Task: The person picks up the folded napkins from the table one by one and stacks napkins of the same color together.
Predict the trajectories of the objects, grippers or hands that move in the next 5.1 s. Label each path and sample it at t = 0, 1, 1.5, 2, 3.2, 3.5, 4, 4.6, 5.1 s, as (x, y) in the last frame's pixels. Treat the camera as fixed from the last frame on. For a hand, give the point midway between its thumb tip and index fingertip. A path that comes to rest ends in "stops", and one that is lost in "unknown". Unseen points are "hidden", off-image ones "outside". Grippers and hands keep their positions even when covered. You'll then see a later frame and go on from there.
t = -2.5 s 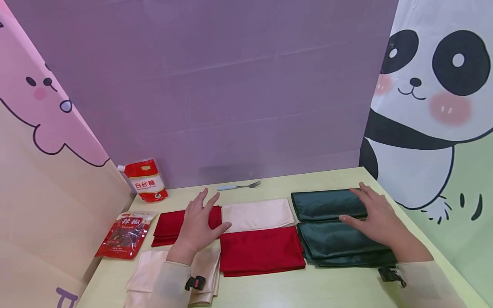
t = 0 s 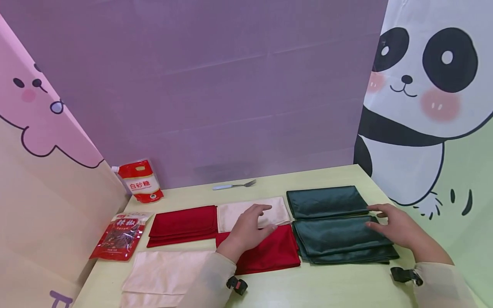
folded dark green napkin: (344, 240) (344, 240) (344, 241) (345, 242) (345, 241) (345, 239) (345, 239) (344, 235) (344, 230)
left hand: (282, 214) (300, 223) (306, 226) (308, 225) (309, 229) (310, 227) (310, 228) (312, 226) (311, 220)
right hand: (371, 215) (374, 220) (374, 222) (375, 227) (375, 227) (374, 223) (377, 226) (378, 221) (377, 214)

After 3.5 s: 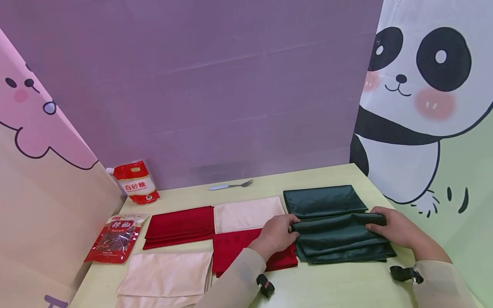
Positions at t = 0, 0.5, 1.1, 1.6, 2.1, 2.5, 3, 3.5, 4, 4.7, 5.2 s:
folded dark green napkin: (342, 238) (342, 238) (342, 235) (341, 229) (340, 226) (339, 227) (339, 230) (337, 221) (332, 216) (327, 211) (325, 209)
left hand: (307, 227) (307, 227) (309, 225) (308, 219) (308, 214) (308, 212) (311, 221) (307, 211) (302, 205) stops
right hand: (370, 222) (374, 225) (375, 220) (373, 213) (373, 211) (373, 209) (370, 209) (372, 204) (368, 201) (362, 196) (359, 193)

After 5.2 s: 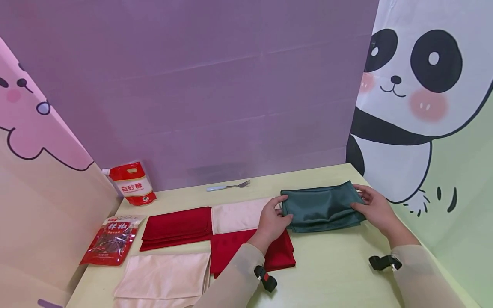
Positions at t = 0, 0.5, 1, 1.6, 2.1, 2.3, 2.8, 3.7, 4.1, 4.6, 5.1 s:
left hand: (298, 203) (297, 204) (297, 202) (299, 199) (299, 202) (299, 202) (300, 203) (300, 202) (298, 202) (285, 204) (268, 210)
right hand: (356, 193) (352, 192) (351, 192) (353, 188) (358, 188) (359, 189) (361, 194) (362, 194) (361, 192) (349, 189) (331, 194)

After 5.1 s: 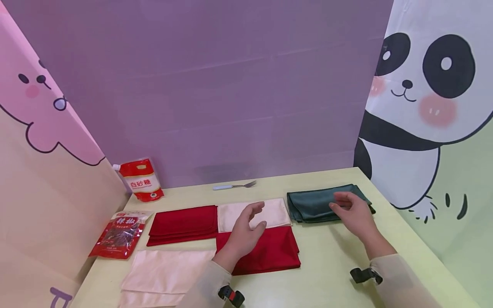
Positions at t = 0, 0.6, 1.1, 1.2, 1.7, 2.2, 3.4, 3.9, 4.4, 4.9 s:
left hand: (274, 210) (259, 216) (246, 226) (244, 229) (234, 232) (230, 233) (231, 240) (231, 240) (233, 241) (233, 237)
right hand: (337, 197) (317, 208) (307, 217) (305, 218) (303, 223) (300, 228) (298, 233) stops

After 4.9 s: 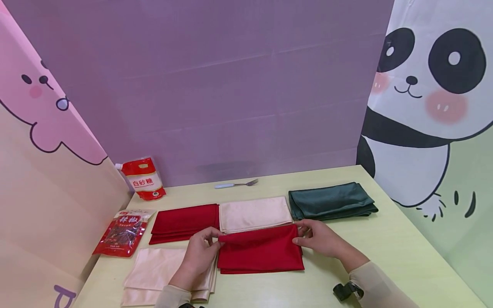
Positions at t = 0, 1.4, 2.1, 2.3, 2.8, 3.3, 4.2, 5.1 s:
folded red napkin: (260, 250) (262, 248) (263, 247) (262, 247) (263, 244) (263, 242) (260, 235) (251, 226)
left hand: (234, 236) (236, 231) (237, 232) (237, 231) (235, 229) (238, 232) (236, 225) (225, 219)
right hand: (301, 231) (302, 228) (302, 226) (302, 226) (303, 223) (303, 222) (301, 218) (292, 209)

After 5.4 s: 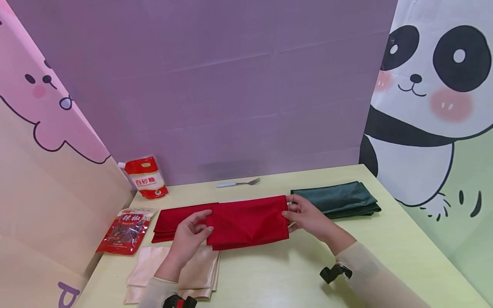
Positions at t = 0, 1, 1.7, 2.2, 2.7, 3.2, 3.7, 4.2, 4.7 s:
folded red napkin: (247, 222) (227, 216) (216, 215) (210, 214) (204, 214) (198, 216) (194, 216) (191, 218) (189, 222)
left hand: (223, 217) (203, 212) (193, 211) (188, 211) (184, 211) (179, 211) (175, 210) (172, 212) (171, 214)
right hand: (289, 206) (269, 200) (258, 199) (253, 198) (247, 198) (240, 202) (237, 201) (234, 203) (230, 209)

